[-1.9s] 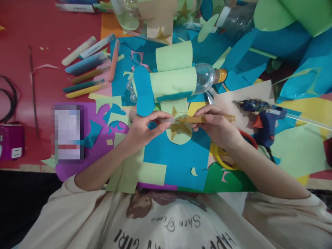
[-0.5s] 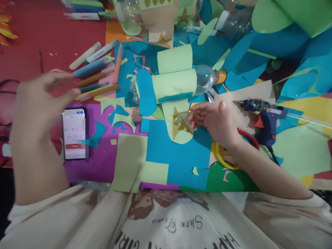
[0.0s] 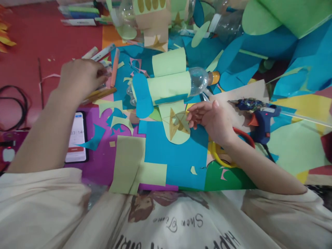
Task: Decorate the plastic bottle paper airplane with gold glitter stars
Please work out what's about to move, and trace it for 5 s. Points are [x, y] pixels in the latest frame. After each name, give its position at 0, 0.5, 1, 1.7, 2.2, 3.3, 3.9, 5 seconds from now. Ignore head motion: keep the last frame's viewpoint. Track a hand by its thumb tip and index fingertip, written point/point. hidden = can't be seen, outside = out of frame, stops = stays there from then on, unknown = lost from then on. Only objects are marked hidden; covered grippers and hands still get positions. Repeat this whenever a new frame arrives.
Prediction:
gold marker: [103, 78] [157, 126] [198, 135] [206, 119] [200, 115] [200, 115] [201, 114] [201, 118]
left hand: [115, 75]/[105, 79] [136, 122]/[126, 119] [178, 139]/[178, 141] [165, 128]/[169, 127] [170, 131]/[172, 130] [170, 131]/[171, 131] [170, 131]/[171, 131] [170, 132]/[168, 125]
right hand: [213, 98]/[190, 112] [179, 131]/[173, 127] [182, 141]/[180, 139] [189, 116]/[185, 116] [181, 115]/[184, 118] [181, 114]/[185, 119] [182, 113]/[187, 119] [181, 116]/[184, 119]

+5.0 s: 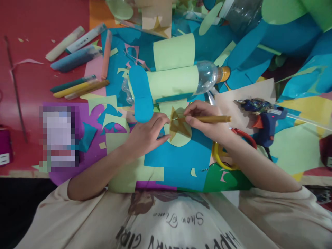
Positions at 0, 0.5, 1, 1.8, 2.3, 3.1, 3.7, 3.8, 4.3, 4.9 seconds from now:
left hand: [170, 133]/[168, 125] [170, 134]/[173, 111] [169, 135]/[173, 111] [168, 134]/[173, 112] stops
right hand: [183, 117]/[186, 120] [181, 121]/[186, 125] [182, 118]/[188, 123] [182, 118]/[188, 124] [182, 124]/[193, 130] [185, 115]/[192, 122] [183, 122]/[195, 128] [183, 118]/[191, 125] [183, 121]/[194, 127] [185, 118]/[193, 125]

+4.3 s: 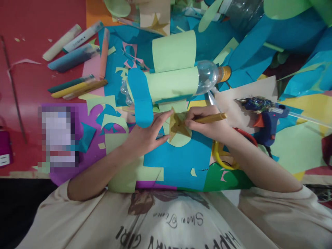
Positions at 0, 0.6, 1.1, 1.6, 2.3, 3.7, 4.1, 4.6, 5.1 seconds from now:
gold marker: [203, 120] [207, 117] [221, 112] [214, 125] [209, 125] [207, 125] [210, 122] [212, 124] [207, 124]
left hand: [168, 135]/[173, 112] [168, 134]/[173, 113] [168, 133]/[174, 115] [171, 135]/[179, 131] stops
right hand: [183, 121]/[193, 127] [185, 117]/[193, 124] [196, 105]/[197, 109] [191, 121]/[198, 124] [189, 121]/[195, 126] [187, 121]/[193, 124] [190, 115]/[196, 120] [188, 119]/[195, 125] [186, 119]/[192, 122]

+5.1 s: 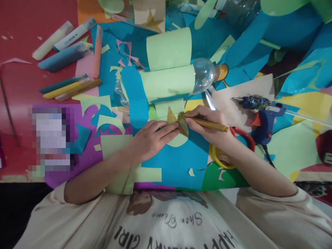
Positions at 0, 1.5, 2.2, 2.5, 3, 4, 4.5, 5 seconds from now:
right hand: [183, 119]/[189, 122] [185, 116]/[192, 120] [182, 121]/[187, 125] [183, 118]/[188, 122] [182, 121]/[187, 125] [181, 121]/[184, 122] [181, 120]/[183, 121] [179, 121]/[180, 119]

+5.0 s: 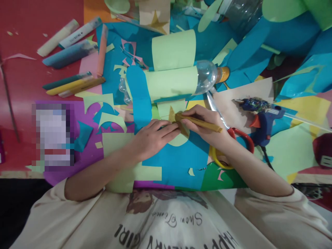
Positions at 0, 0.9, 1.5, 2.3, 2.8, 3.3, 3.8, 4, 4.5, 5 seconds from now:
gold marker: [200, 123] [207, 119] [185, 122] [186, 122] [186, 122] stops
left hand: [168, 135]/[180, 131] [166, 133]/[162, 112] stops
right hand: [180, 120]/[182, 119] [182, 119]/[181, 120] [170, 124]/[171, 123] [171, 123]/[171, 123] [172, 122]/[172, 123] [172, 122]/[174, 125] [173, 123]/[175, 125] [174, 119]/[176, 121] [174, 120]/[176, 124] [174, 122]/[176, 125]

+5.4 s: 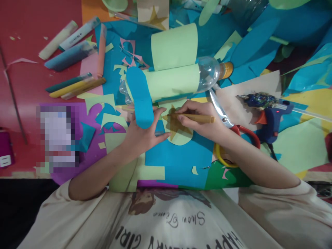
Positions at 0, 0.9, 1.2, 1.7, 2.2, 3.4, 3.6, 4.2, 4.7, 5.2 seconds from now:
gold marker: [193, 118] [193, 117] [195, 117] [194, 117] [198, 114] [199, 115] [197, 117] [208, 109] [254, 67] [224, 69]
plastic bottle airplane with green and blue paper wings: [176, 82] [176, 82] [176, 82] [176, 82] [176, 82] [176, 82] [176, 82] [176, 82] [174, 82] [171, 70]
left hand: [168, 132]/[165, 111] [168, 132]/[165, 111] [170, 132]/[165, 111] [169, 132]/[166, 111] [168, 133]/[166, 111] [169, 132]/[166, 111] [169, 133]/[166, 111] [168, 132]/[165, 111] [163, 129]/[163, 110] [153, 116]/[161, 109]
right hand: [177, 117]/[179, 120] [178, 117]/[181, 121] [179, 119]/[183, 124] [179, 115]/[181, 121] [181, 112]/[184, 119] [181, 118]/[184, 124] [181, 117]/[185, 124] [187, 107]/[194, 116] [223, 74]/[221, 57] [199, 87]/[204, 63]

